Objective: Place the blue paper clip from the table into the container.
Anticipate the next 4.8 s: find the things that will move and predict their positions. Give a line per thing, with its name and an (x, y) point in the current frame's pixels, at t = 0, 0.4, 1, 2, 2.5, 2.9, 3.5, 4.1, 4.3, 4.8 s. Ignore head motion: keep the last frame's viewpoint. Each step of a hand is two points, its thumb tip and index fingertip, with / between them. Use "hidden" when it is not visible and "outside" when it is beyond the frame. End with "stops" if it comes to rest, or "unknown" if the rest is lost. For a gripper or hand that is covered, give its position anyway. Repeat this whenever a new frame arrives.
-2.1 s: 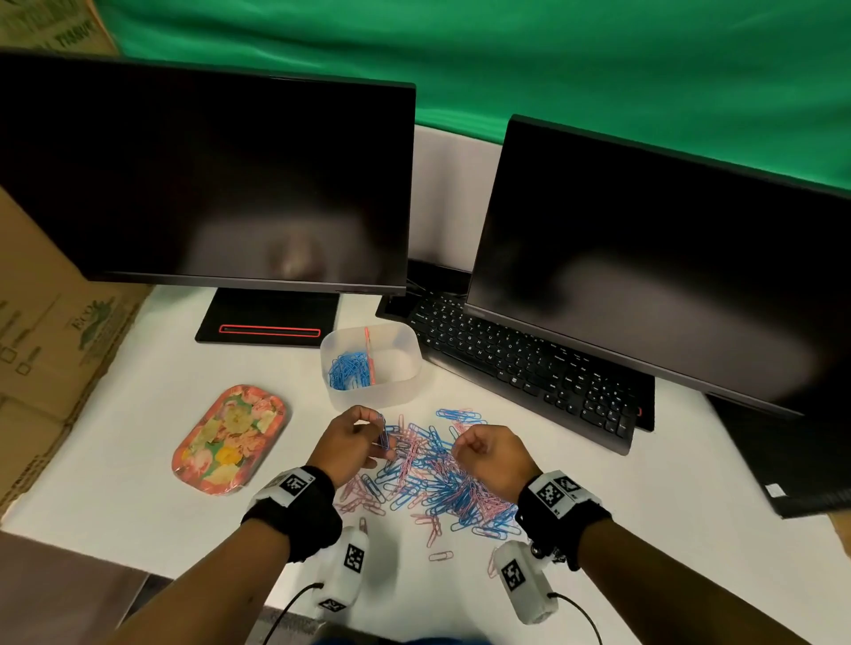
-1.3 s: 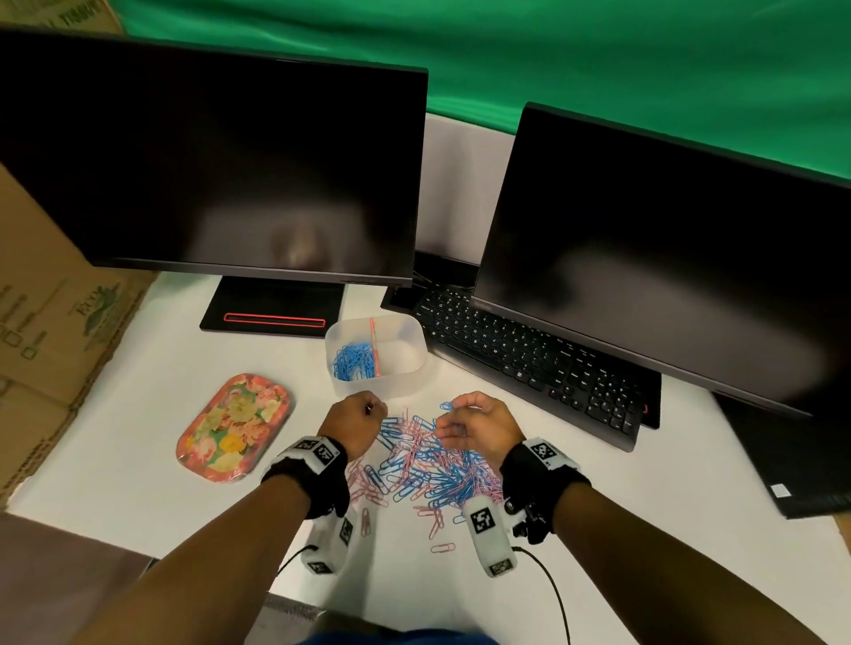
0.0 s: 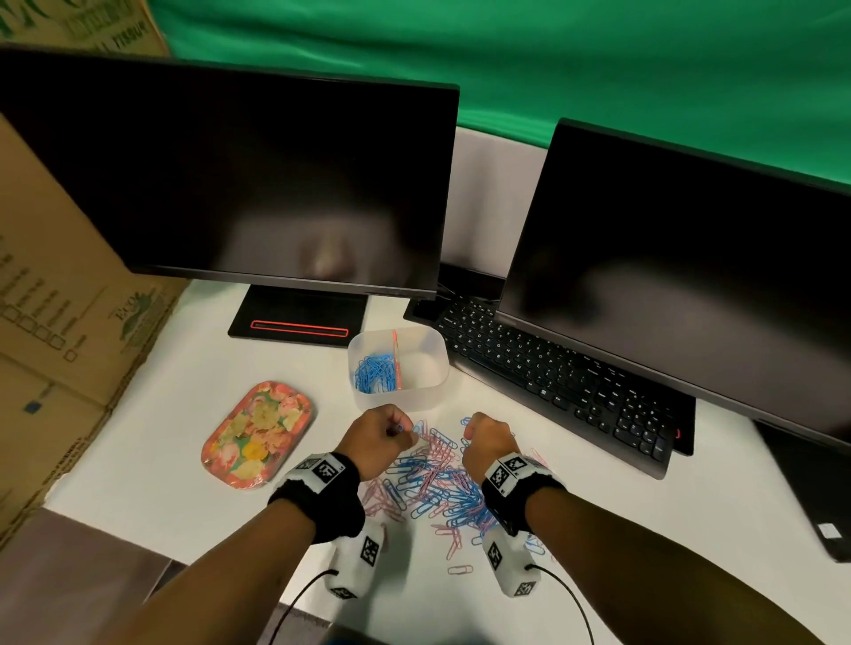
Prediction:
left hand: (415, 436)/(407, 434) (398, 419)/(401, 406) (369, 357)/(374, 344) (393, 479)/(402, 482) (390, 481)/(393, 475) (386, 475)/(392, 478) (389, 458)/(398, 460) (372, 434)/(385, 435) (385, 439)/(389, 440) (374, 457)/(381, 460)
right hand: (475, 450)/(474, 429) (477, 443)/(469, 432) (415, 360)/(405, 358) (432, 478)/(412, 471) (454, 483)/(449, 477) (429, 489)/(430, 482) (442, 499)/(434, 492) (449, 466)/(436, 461) (439, 451)/(433, 455) (444, 460)/(435, 460)

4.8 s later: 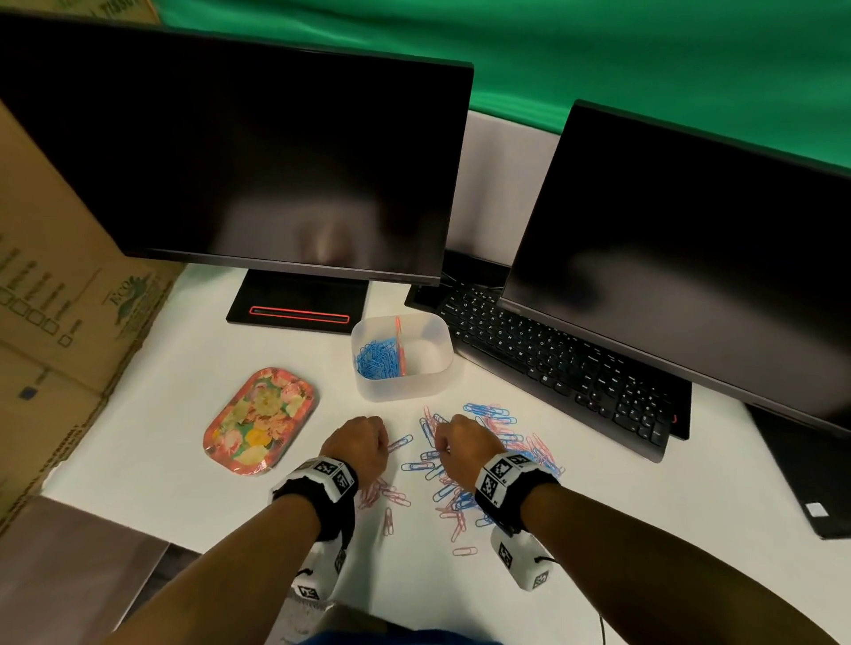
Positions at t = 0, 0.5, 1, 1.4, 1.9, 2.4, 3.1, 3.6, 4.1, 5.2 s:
bunch of blue paper clips: hidden hidden (404, 431) (406, 426) (387, 349) hidden hidden hidden hidden hidden
bunch of blue paper clips: hidden hidden hidden (460, 440) (421, 377) hidden hidden hidden hidden hidden
left hand: (379, 443)/(385, 445) (396, 442)/(398, 444) (400, 447)/(410, 441) (406, 431)/(406, 438) (381, 348)/(387, 349) (352, 312)/(355, 324) (398, 458)/(426, 434) (399, 444)/(408, 439) (403, 445)/(408, 445) (414, 466)/(412, 461)
right hand: (448, 445)/(439, 445) (446, 452)/(441, 448) (453, 436)/(442, 433) (449, 425)/(451, 431) (405, 363)/(403, 370) (370, 332)/(363, 327) (461, 451)/(443, 444) (449, 451)/(445, 447) (458, 430)/(447, 427) (533, 456)/(534, 457)

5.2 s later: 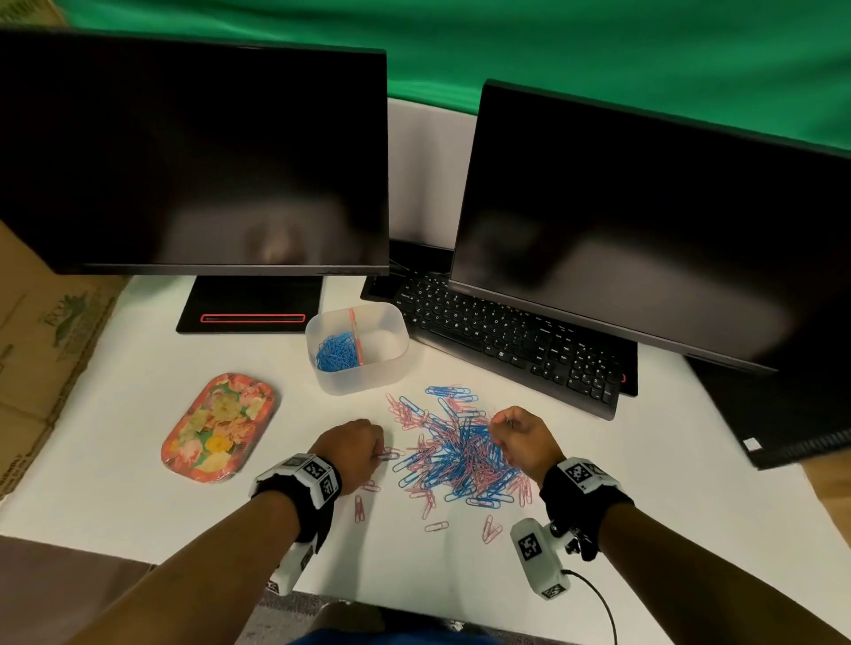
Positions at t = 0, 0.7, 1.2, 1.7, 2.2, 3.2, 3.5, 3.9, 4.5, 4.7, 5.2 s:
bunch of blue paper clips: hidden hidden hidden hidden hidden (410, 455) (408, 438) (379, 411) hidden hidden hidden
left hand: (380, 453)/(379, 449) (396, 432)/(397, 440) (437, 430)/(431, 458) (464, 454)/(449, 473) (448, 488)/(449, 490) (423, 432)/(426, 445) (408, 402)/(425, 426) (369, 386)/(400, 385) (324, 308)/(335, 319) (362, 331)/(352, 317) (427, 503)/(460, 472)
right hand: (494, 428)/(493, 428) (519, 492)/(512, 493) (510, 511)/(499, 501) (516, 511)/(498, 497) (517, 502)/(508, 495) (498, 494)/(498, 500) (461, 447)/(458, 450) (390, 407)/(380, 387) (501, 415)/(486, 415) (515, 438)/(499, 429) (498, 521)/(489, 459)

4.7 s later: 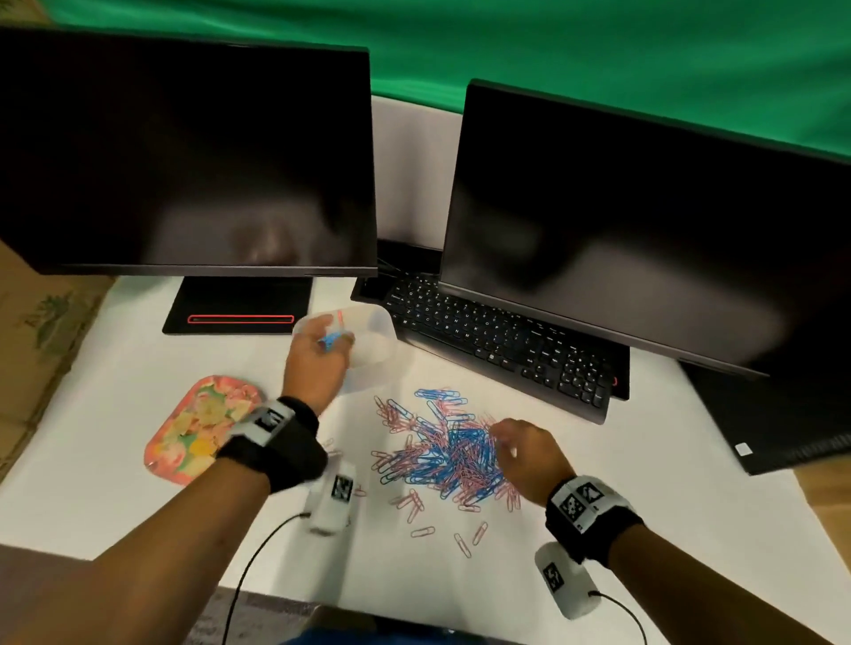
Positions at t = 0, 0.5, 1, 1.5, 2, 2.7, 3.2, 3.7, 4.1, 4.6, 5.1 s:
bunch of blue paper clips: hidden hidden hidden hidden hidden hidden hidden (392, 430) (371, 379) hidden hidden
bunch of blue paper clips: hidden hidden hidden hidden hidden (478, 449) (470, 446) (462, 442) (409, 376) hidden hidden
left hand: (348, 334)/(338, 319) (414, 507)/(448, 476) (395, 461)/(405, 455) (382, 460)/(390, 455) (382, 460)/(391, 452) (403, 469)/(402, 469) (385, 446)/(396, 428) (379, 438)/(389, 433) (349, 389)/(358, 382) (292, 371)/(305, 357) (354, 429)/(368, 426)
right hand: (503, 442)/(488, 433) (485, 526)/(476, 463) (482, 440)/(495, 436) (494, 450)/(495, 453) (494, 428)/(479, 427) (468, 459)/(465, 453) (435, 477)/(430, 471) (446, 448)/(447, 453) (393, 389)/(389, 388) (334, 347)/(331, 341) (413, 387)/(400, 395)

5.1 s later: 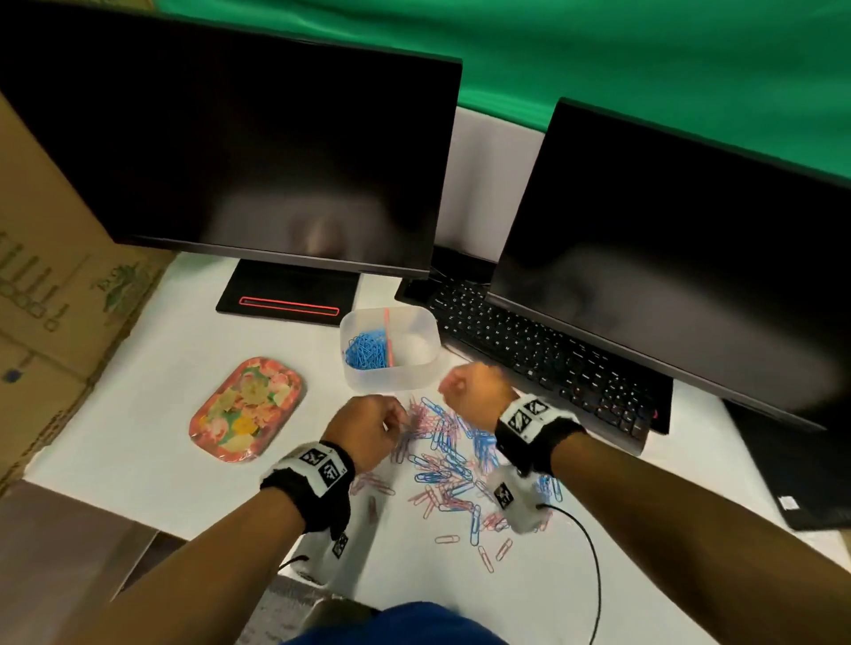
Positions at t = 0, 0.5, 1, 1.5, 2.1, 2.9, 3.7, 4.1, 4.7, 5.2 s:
bunch of blue paper clips: hidden hidden hidden hidden hidden (408, 439) (367, 351) hidden hidden hidden
left hand: (391, 427)/(405, 426) (421, 474)/(416, 474) (400, 468)/(402, 472) (409, 472)/(420, 456) (405, 468)/(406, 466) (405, 450)/(406, 455) (353, 323)/(381, 338) (372, 312)/(374, 314) (395, 439)/(398, 444) (378, 431)/(386, 426)
right hand: (453, 394)/(440, 400) (461, 462)/(461, 448) (470, 455)/(471, 467) (468, 459)/(474, 445) (481, 459)/(469, 458) (468, 456)/(467, 455) (485, 398)/(480, 397) (536, 438)/(518, 446) (498, 462)/(487, 468) (454, 452)/(441, 439)

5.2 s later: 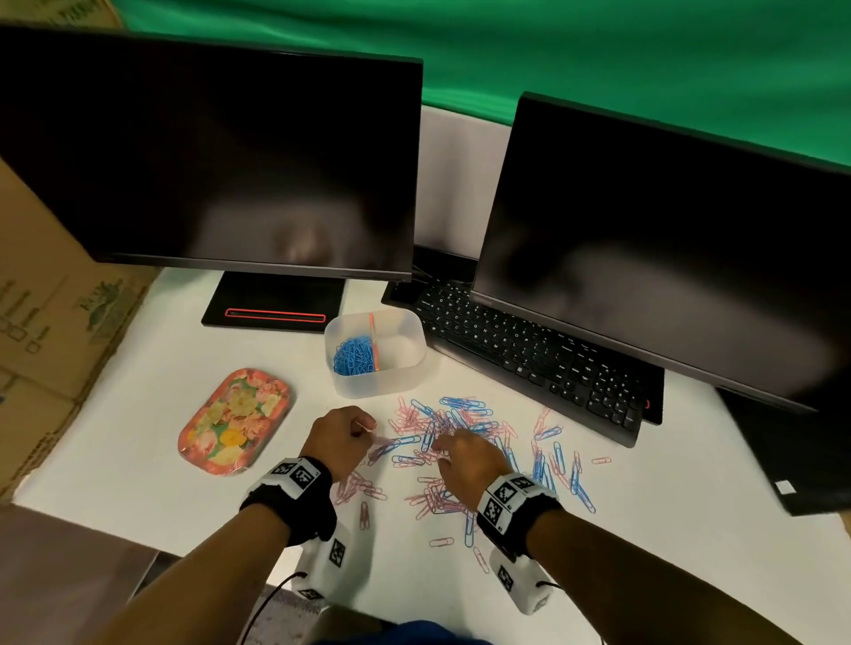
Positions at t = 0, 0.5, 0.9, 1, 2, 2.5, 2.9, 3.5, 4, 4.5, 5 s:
bunch of blue paper clips: hidden hidden hidden hidden hidden hidden (458, 455) (423, 403) hidden hidden hidden
bunch of blue paper clips: hidden hidden hidden hidden hidden hidden hidden (354, 413) (344, 344) hidden hidden
left hand: (367, 437)/(374, 431) (358, 427)/(358, 410) (396, 438)/(407, 425) (394, 437)/(404, 432) (368, 427)/(373, 413) (361, 418)/(369, 413) (381, 445)/(382, 447) (364, 388)/(375, 385) (327, 321)/(348, 328) (384, 359)/(395, 362) (415, 429)/(412, 432)
right hand: (444, 453)/(431, 440) (450, 449)/(465, 433) (453, 467)/(456, 453) (456, 466)/(462, 446) (467, 473)/(458, 460) (449, 461)/(441, 449) (450, 446)/(442, 433) (409, 383)/(406, 387) (354, 299)/(353, 307) (477, 394)/(464, 408) (459, 415)/(451, 412)

